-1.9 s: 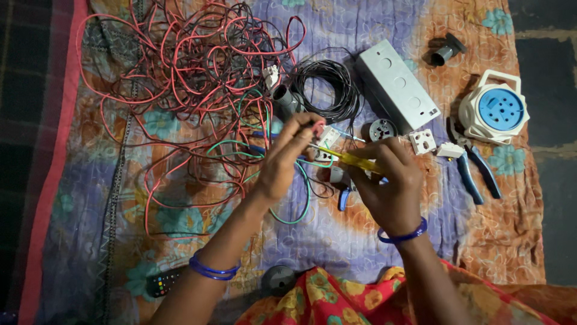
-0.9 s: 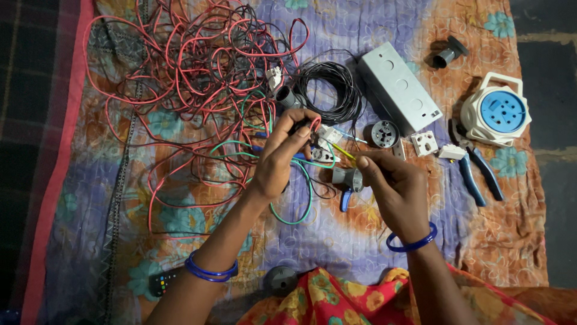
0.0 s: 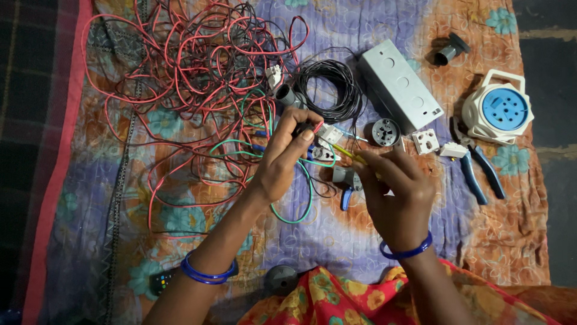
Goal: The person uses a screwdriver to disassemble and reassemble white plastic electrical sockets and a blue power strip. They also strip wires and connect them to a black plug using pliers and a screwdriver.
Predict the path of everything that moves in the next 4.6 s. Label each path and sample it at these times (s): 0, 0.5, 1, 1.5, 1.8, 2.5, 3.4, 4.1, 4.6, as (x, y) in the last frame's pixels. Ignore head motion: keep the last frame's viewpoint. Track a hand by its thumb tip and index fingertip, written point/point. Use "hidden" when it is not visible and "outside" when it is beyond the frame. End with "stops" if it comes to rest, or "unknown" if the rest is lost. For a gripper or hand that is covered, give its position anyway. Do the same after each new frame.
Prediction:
yellow screwdriver: (355, 158) (358, 164) (357, 166) (355, 165) (355, 166) (341, 164) (349, 171) stops
right hand: (358, 163)/(362, 153) (353, 168)/(361, 152) (355, 170)/(359, 156) (353, 165)/(360, 162) (353, 168)/(365, 160) (347, 170)/(349, 163) (345, 171)/(348, 165) (336, 175)/(357, 161) (341, 173)/(350, 164)

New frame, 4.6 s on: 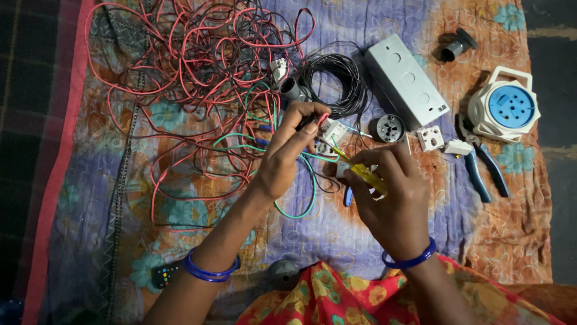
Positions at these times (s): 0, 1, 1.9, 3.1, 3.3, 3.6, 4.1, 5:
yellow screwdriver: (357, 169) (353, 172) (349, 138) (340, 136) (340, 136) (332, 141) (324, 153) (338, 147)
black bulb holder body: (308, 122) (308, 123) (309, 129) (299, 135) (302, 136) (300, 142) (294, 158) (298, 153)
short red wire piece: (323, 118) (323, 120) (323, 123) (309, 127) (314, 130) (312, 130) (307, 139) (303, 155)
left hand: (311, 125)/(326, 112) (311, 127)/(327, 114) (311, 132)/(323, 119) (299, 135)/(309, 125) (305, 138)/(314, 128) (302, 136)/(310, 130) (299, 136)/(308, 146) (301, 153)/(308, 138)
right hand: (348, 171)/(358, 162) (342, 176)/(344, 161) (326, 141)/(332, 144) (320, 141)/(320, 134) (319, 139)/(321, 136) (318, 143)/(317, 136) (314, 152)/(310, 141) (315, 155)/(316, 155)

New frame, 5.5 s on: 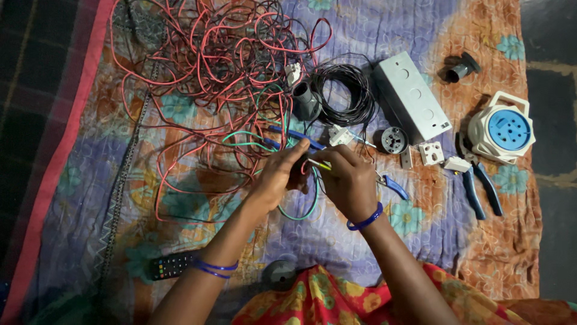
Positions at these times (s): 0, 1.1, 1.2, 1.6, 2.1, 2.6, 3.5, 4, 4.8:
yellow screwdriver: (325, 165) (307, 181) (323, 173) (346, 171) (342, 166) (355, 163) (345, 172) (333, 168) (361, 167)
black bulb holder body: (299, 172) (279, 168) (279, 168) (291, 159) (301, 166) (292, 155) (288, 169) (284, 165) hidden
short red wire piece: (305, 168) (285, 165) (285, 165) (300, 162) (311, 166) (317, 159) (314, 164) (310, 163) (334, 161)
left hand: (302, 141)/(304, 168) (269, 149)/(283, 167) (269, 149)/(284, 167) (281, 154)/(292, 155) (290, 164)/(305, 157) (281, 157)/(296, 146) (307, 163)/(308, 156) (304, 160)/(304, 150) (293, 193)/(288, 169)
right hand: (320, 164)/(317, 155) (308, 191)/(307, 182) (322, 179)/(314, 176) (325, 169)/(323, 171) (318, 169)/(319, 172) (328, 163)/(330, 160) (323, 169)/(319, 161) (316, 170)/(313, 183) (337, 168)/(336, 171)

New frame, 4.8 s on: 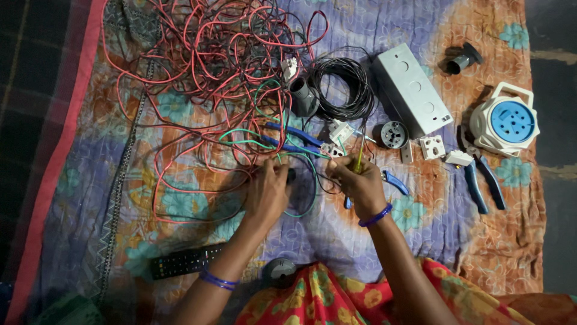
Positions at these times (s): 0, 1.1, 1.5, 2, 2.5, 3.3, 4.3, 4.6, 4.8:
yellow screwdriver: (359, 162) (376, 178) (367, 190) (374, 183) (387, 177) (377, 187) (387, 193) (395, 198) (392, 205)
black bulb holder cap: (289, 175) (307, 170) (307, 170) (311, 171) (310, 167) (317, 166) (318, 170) stops
short red wire piece: (332, 157) (326, 174) (328, 176) (330, 178) (329, 175) (332, 174) (339, 174) (343, 178) (341, 180)
left hand: (291, 190)/(285, 165) (309, 188)/(305, 158) (309, 187)/(309, 158) (314, 188)/(308, 163) (312, 182)/(305, 158) (320, 182)/(310, 159) (321, 189)/(316, 161) (324, 193)/(321, 162) (323, 192)/(322, 161)
right hand: (335, 164)/(334, 167) (339, 173)/(342, 172) (332, 179)/(337, 174) (345, 177)/(339, 176) (343, 178)/(350, 169) (343, 172)/(343, 165) (346, 182)/(346, 143) (347, 186)/(348, 163) (347, 183)/(346, 168)

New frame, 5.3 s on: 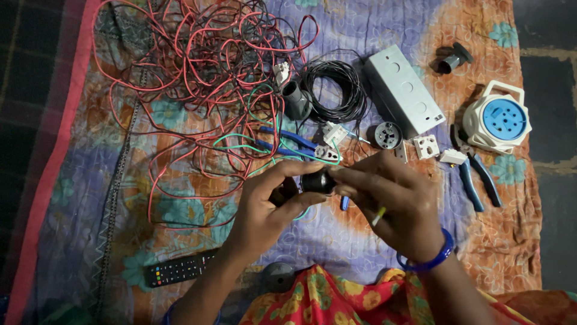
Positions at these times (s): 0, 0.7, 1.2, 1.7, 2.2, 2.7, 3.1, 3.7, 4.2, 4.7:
yellow screwdriver: (380, 214) (392, 224) (389, 204) (399, 198) (418, 185) (400, 176) (387, 169) (368, 159) (379, 153) (416, 178)
black bulb holder body: (284, 191) (286, 197) (289, 186) (296, 185) (300, 182) (300, 178) (297, 168) (291, 161) (290, 163) (289, 166)
black bulb holder cap: (317, 181) (320, 183) (321, 174) (327, 174) (333, 168) (334, 165) (330, 157) (321, 146) (326, 151) (322, 154)
short red wire piece: hidden hidden (345, 183) (348, 177) (359, 167) (355, 167) (350, 161) hidden hidden (345, 158)
left hand: (321, 197)/(319, 166) (323, 201)/(324, 162) (326, 193)/(326, 158) (335, 193)/(328, 156) (339, 188)/(331, 150) (337, 185)/(330, 149) (333, 176)/(328, 145) (324, 162)/(318, 126) (326, 169)/(321, 132) (328, 171)/(325, 137)
right hand: (344, 187)/(336, 170) (341, 196)/(343, 176) (348, 191)/(341, 161) (357, 176)/(350, 165) (365, 172)/(362, 158) (358, 170)/(363, 153) (355, 171)/(353, 155) (342, 145)/(346, 145) (349, 146)/(343, 167) (352, 164)/(352, 143)

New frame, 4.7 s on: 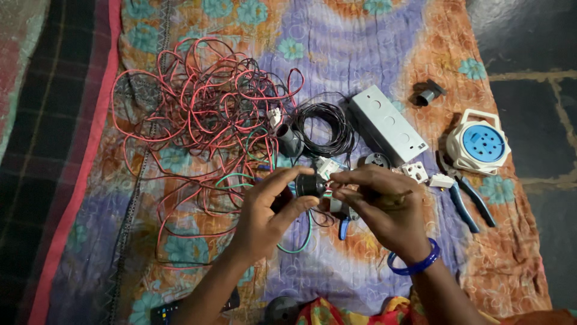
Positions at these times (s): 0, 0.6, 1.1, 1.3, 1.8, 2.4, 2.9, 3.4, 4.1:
yellow screwdriver: (395, 198) (397, 180) (382, 186) (379, 187) (371, 187) (382, 199) (390, 200) (392, 210) (384, 226)
black bulb holder body: (282, 199) (278, 210) (296, 199) (298, 201) hidden hidden hidden (295, 222) (304, 234)
black bulb holder cap: (310, 185) (284, 190) hidden hidden hidden hidden hidden (303, 196) (308, 198)
short red wire piece: (331, 187) (343, 178) (334, 187) (328, 187) (327, 188) (335, 203) (334, 207) (330, 208) (327, 204)
left hand: (316, 199)/(311, 170) (287, 175)/(296, 178) (329, 196)/(325, 189) (330, 203)/(324, 190) (311, 192)/(314, 185) (316, 193)/(315, 187) (325, 198)/(323, 194) (293, 188)/(312, 182) (298, 197)/(313, 189)
right hand: (338, 191)/(334, 172) (360, 177)/(354, 181) (344, 182)/(341, 180) (343, 189)/(339, 183) (336, 194)/(330, 185) (338, 215)/(327, 185) (345, 205)/(336, 185) (342, 211)/(341, 189) (337, 207)/(337, 193)

